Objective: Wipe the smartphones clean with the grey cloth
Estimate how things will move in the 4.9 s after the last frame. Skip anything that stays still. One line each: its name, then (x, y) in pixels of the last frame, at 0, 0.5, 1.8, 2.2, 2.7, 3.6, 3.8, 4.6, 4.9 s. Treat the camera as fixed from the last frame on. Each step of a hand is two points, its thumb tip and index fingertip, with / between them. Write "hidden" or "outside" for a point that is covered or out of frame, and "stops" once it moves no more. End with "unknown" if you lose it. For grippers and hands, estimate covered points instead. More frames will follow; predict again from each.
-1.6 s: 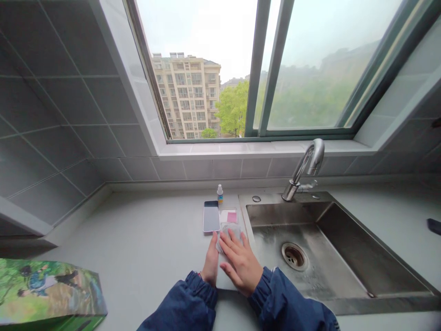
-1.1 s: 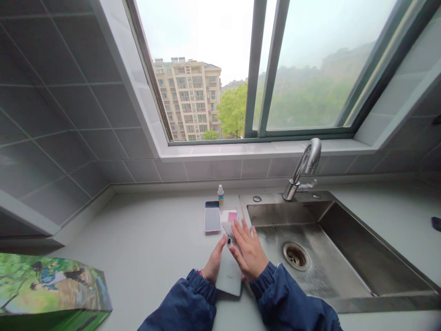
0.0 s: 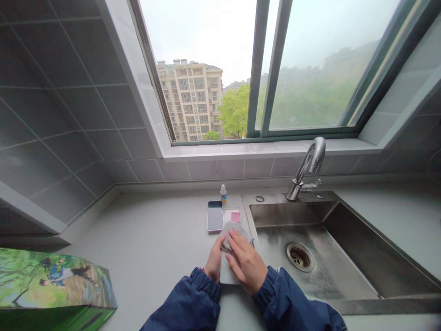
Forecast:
grey cloth: (234, 234) (235, 236) (233, 233) (230, 250) (230, 250) (231, 236) stops
left hand: (227, 234)/(238, 232) (219, 231)/(238, 228) (222, 230)/(240, 228) (215, 229)/(240, 234) (217, 228)/(244, 235) (218, 228)/(234, 226) stops
right hand: (230, 257)/(226, 237) (228, 259)/(225, 235) (232, 252)/(228, 233) (226, 285)/(218, 265) (233, 286)/(225, 258) (228, 260)/(222, 240) (228, 258)/(224, 239) (231, 256)/(224, 239) (233, 251)/(228, 233)

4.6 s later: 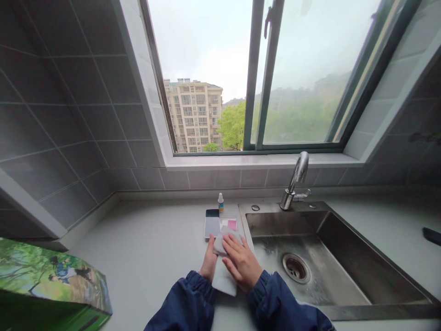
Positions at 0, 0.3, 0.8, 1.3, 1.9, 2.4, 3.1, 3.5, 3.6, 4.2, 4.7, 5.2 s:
left hand: (214, 234)/(233, 235) (217, 233)/(237, 236) (219, 232)/(239, 236) (216, 233)/(233, 234) (217, 234)/(234, 237) (217, 233)/(237, 237) (219, 233)/(239, 237) stops
right hand: (226, 260)/(220, 243) (229, 256)/(224, 238) (230, 254)/(225, 237) (225, 263)/(217, 248) (227, 267)/(219, 250) (228, 270)/(220, 252) (230, 262)/(223, 246) (233, 254)/(227, 239) stops

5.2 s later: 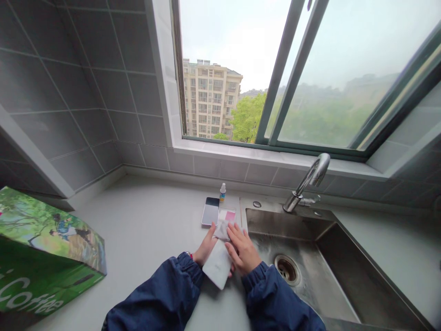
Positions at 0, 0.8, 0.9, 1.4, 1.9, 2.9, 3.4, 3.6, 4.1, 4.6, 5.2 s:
grey cloth: (224, 230) (223, 238) (223, 237) (224, 232) (224, 233) (224, 231) (221, 240) (226, 228) (223, 235) (226, 230) (225, 231)
right hand: (227, 247)/(223, 230) (217, 261)/(213, 240) (218, 260)/(213, 239) (224, 250)/(221, 231) (222, 253)/(217, 235) (225, 250)/(221, 231) (216, 263)/(212, 241) (226, 246)/(224, 228) (219, 258)/(215, 239) (223, 253)/(220, 232) (221, 255)/(219, 233)

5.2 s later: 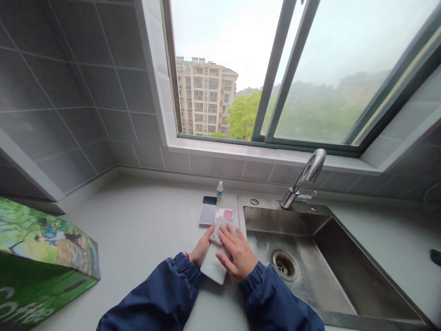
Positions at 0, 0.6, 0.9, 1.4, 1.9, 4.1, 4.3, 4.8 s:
right hand: (219, 254)/(217, 232) (224, 247)/(218, 233) (217, 260)/(212, 238) (219, 256)/(213, 237) (220, 253)/(215, 236) (216, 249)/(211, 231) (223, 254)/(220, 232) (225, 253)/(222, 231)

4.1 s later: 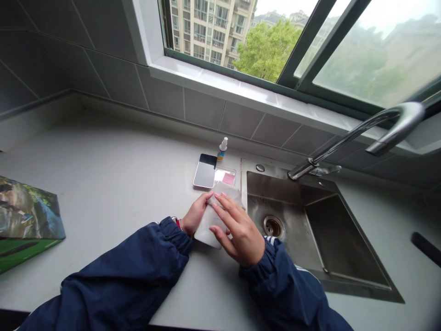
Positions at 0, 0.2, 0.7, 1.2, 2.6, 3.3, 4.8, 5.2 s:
white smartphone: (214, 220) (215, 220) (214, 227) (216, 225) (217, 219) (214, 210) (207, 200) (210, 205)
grey cloth: (225, 196) (228, 192) (222, 205) (223, 201) (227, 199) (210, 235) (210, 231) (208, 226)
left hand: (216, 191)/(234, 197) (214, 187)/(235, 193) (216, 190)/(236, 196) (213, 189)/(235, 194) (209, 185)/(237, 199) (196, 182)/(230, 196) (184, 180)/(216, 183) (189, 183)/(222, 188)
right hand: (215, 224)/(211, 202) (221, 225)/(219, 201) (224, 226)/(223, 201) (219, 224)/(224, 197) (232, 213)/(235, 192) (202, 269)/(199, 231) (214, 245)/(207, 226) (198, 259)/(197, 225)

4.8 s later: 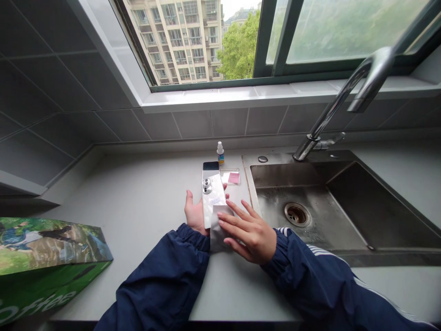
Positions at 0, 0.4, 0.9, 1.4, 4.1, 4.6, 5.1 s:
white smartphone: (216, 202) (220, 206) (230, 220) (229, 217) hidden (224, 213) (226, 223)
grey cloth: (222, 228) (221, 224) (232, 208) (230, 200) (213, 235) (210, 248) (226, 216)
left hand: (191, 190)/(220, 185) (196, 191)/(227, 188) (219, 196)/(242, 193) (218, 192)/(238, 188) unknown
right hand: (229, 239)/(219, 224) (219, 256)/(211, 226) (230, 226)/(231, 194) (235, 217)/(235, 191) (222, 255)/(210, 227) (220, 257)/(207, 232) (236, 218)/(232, 194)

